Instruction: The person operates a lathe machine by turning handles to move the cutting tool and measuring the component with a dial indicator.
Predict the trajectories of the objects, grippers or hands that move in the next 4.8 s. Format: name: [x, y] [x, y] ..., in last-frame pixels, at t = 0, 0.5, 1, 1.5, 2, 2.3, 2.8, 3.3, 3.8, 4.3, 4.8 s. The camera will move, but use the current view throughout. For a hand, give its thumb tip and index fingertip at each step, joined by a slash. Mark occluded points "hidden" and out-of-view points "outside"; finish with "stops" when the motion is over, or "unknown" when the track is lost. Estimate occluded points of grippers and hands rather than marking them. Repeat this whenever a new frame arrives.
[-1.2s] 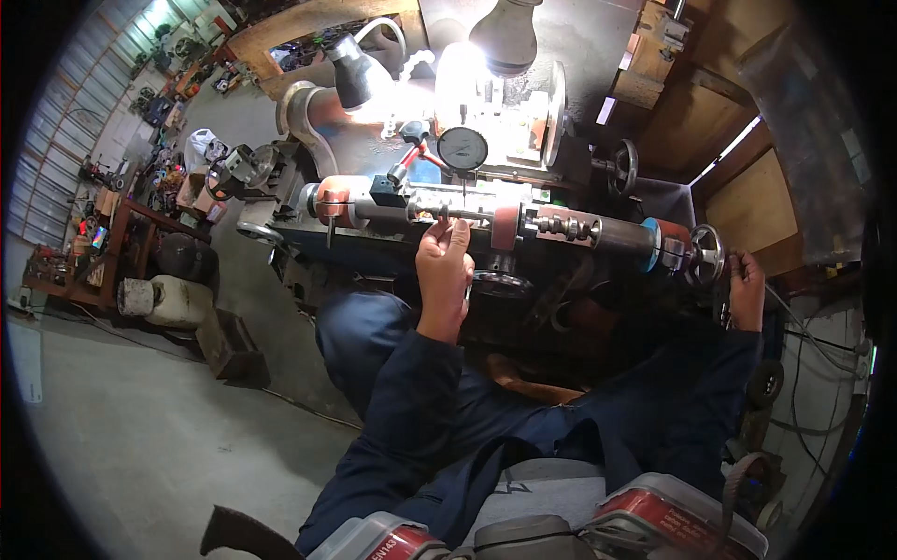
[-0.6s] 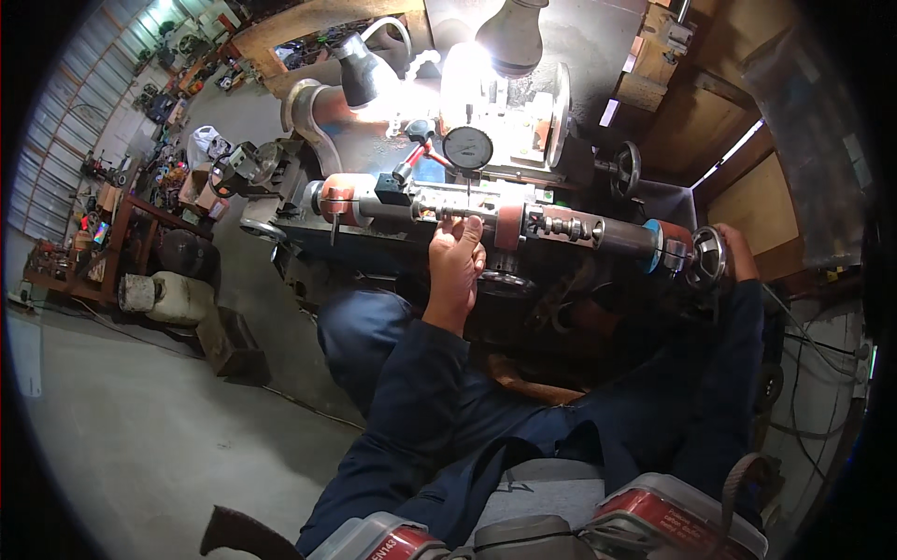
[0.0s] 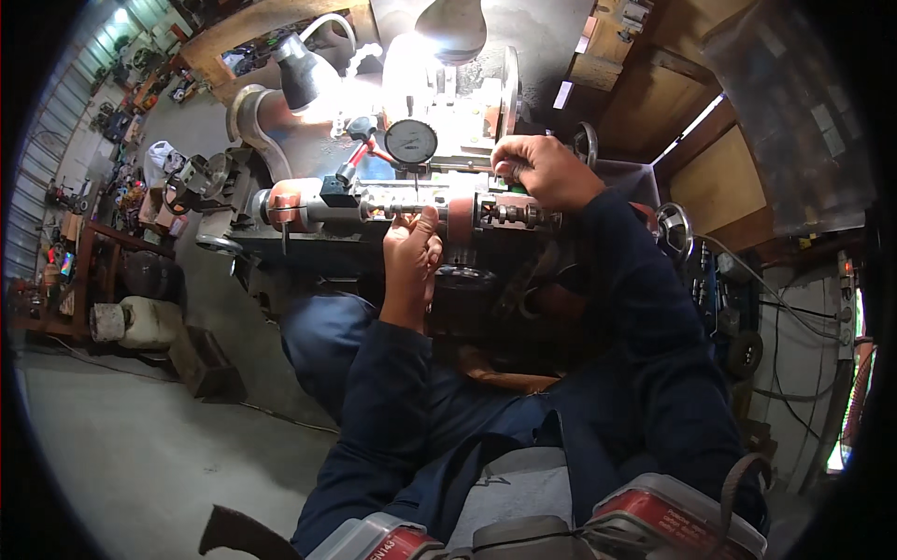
left hand: [429, 205]/[426, 216] [429, 203]/[422, 217] [434, 205]/[422, 220] [432, 205]/[423, 219] [425, 202]/[430, 216] [428, 208]/[433, 222] [401, 219]/[413, 221] [407, 229]/[408, 224] [409, 232]/[406, 225] [416, 233]/[413, 226] [374, 233]/[365, 229]
right hand: [501, 163]/[501, 162] [490, 178]/[490, 184] [499, 182]/[490, 176] [500, 178]/[497, 176] [520, 146]/[527, 138] [680, 197]/[685, 185] [687, 261]/[683, 251] [686, 203]/[679, 203] [675, 256]/[664, 255] [687, 203]/[679, 205] [694, 243]/[684, 239]

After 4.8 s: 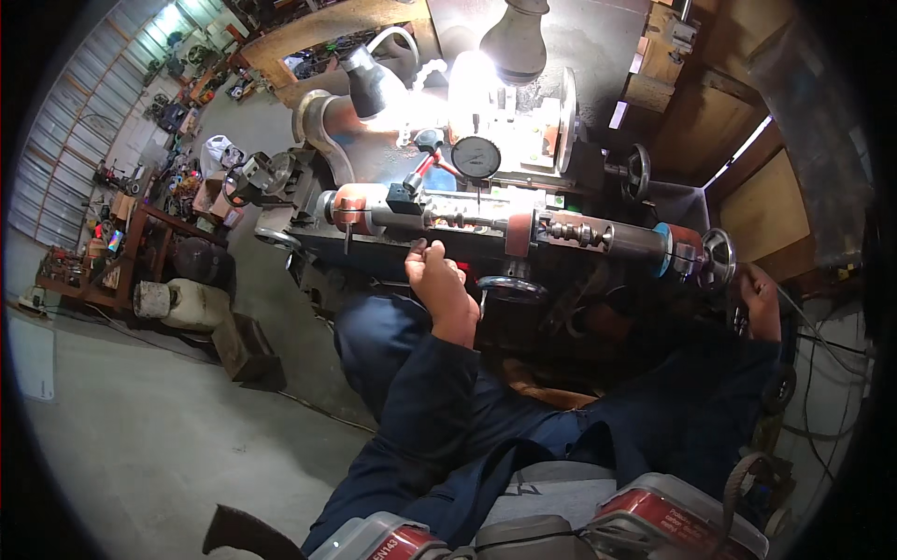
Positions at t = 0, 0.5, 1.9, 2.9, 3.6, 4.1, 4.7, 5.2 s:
dial indicator on red magnetic stand: [437, 162] [437, 162] [437, 162] [436, 159] [395, 168] [772, 338] hidden hidden
left hand: [437, 239]/[428, 235] [427, 240]/[419, 237] [487, 242]/[482, 219] [407, 187]/[395, 165] [390, 159]/[373, 168] [699, 367]/[709, 329] [468, 274]/[484, 283] [543, 307]/[543, 303]
right hand: [741, 271]/[732, 267] [736, 275]/[733, 267] [733, 252]/[730, 249] [719, 259]/[719, 255] [698, 329]/[700, 321] [744, 335]/[746, 331] [744, 399]/[750, 397] [746, 386]/[763, 380]

